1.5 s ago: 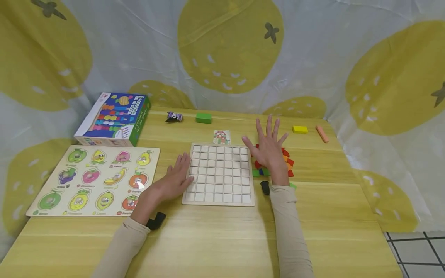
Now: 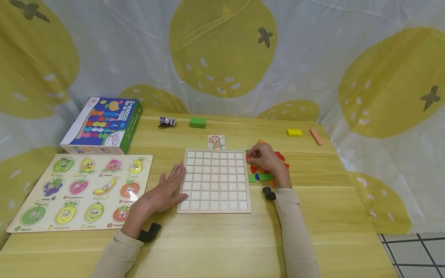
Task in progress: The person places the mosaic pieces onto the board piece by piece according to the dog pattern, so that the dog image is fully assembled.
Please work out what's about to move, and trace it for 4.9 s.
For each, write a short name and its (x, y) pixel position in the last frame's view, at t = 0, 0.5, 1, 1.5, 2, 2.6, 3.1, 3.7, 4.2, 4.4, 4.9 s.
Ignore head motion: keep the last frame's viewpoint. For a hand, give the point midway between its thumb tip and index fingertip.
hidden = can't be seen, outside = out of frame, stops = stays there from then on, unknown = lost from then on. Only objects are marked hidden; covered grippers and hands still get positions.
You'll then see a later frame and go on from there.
red quarter-circle mosaic piece: (248, 157) (249, 155) (240, 156) (229, 154) (211, 158) (199, 155) stops
right hand: (243, 159) (245, 158) (236, 158) (223, 154) (208, 153) (195, 151) (195, 153) (228, 146) (254, 146) (257, 145) (258, 144)

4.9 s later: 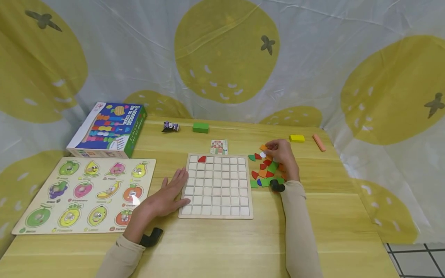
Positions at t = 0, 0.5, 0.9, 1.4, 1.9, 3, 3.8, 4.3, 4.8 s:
orange square mosaic piece: (264, 148) (262, 149) (262, 149) (252, 147) (223, 156) (220, 160) stops
right hand: (261, 149) (260, 150) (259, 149) (248, 146) (220, 155) (217, 159) (215, 158) (215, 159) (242, 149)

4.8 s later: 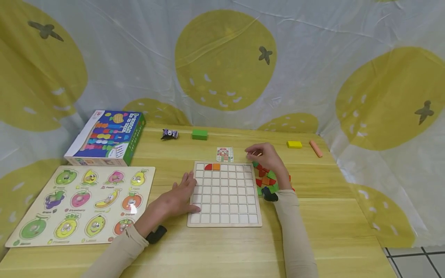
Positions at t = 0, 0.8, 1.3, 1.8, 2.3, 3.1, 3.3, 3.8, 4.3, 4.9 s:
red quarter-circle mosaic piece: (267, 159) (266, 159) (264, 157) (252, 156) (231, 163) (223, 167) stops
right hand: (242, 155) (261, 159) (262, 159) (250, 157) (228, 162) (220, 167) (220, 168) (221, 168) (237, 160) (255, 166)

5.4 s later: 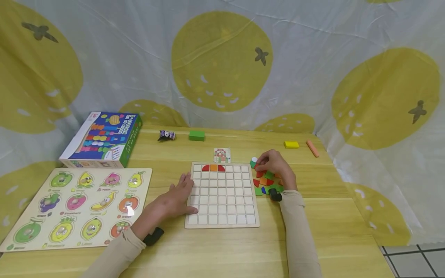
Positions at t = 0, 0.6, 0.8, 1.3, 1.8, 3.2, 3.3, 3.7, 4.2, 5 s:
red quarter-circle mosaic piece: (258, 167) (258, 161) (258, 160) (252, 158) (234, 165) (197, 175) stops
right hand: (252, 168) (254, 164) (253, 164) (246, 161) (228, 165) (193, 170) (194, 169) (218, 164) (246, 157) (250, 160)

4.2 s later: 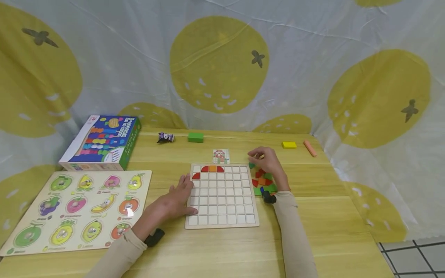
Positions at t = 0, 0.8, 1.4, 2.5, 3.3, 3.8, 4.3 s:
round white eye piece: (252, 159) (252, 158) (252, 160) (248, 160) (227, 170) (209, 175) (206, 176)
right hand: (244, 158) (248, 160) (248, 161) (244, 162) (222, 169) (206, 174) (204, 174)

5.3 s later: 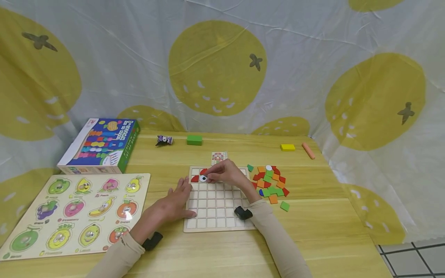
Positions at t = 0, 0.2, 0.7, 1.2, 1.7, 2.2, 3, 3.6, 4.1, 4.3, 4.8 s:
small red mosaic piece: (274, 168) (274, 168) (274, 168) (274, 167) (274, 167) (273, 167) (274, 165) (267, 162) (247, 165) (240, 169) (218, 178)
right hand: (202, 176) (202, 176) (224, 165) (259, 161) (269, 167) (269, 169) (270, 165) (262, 163) (243, 166) (234, 169) (213, 176)

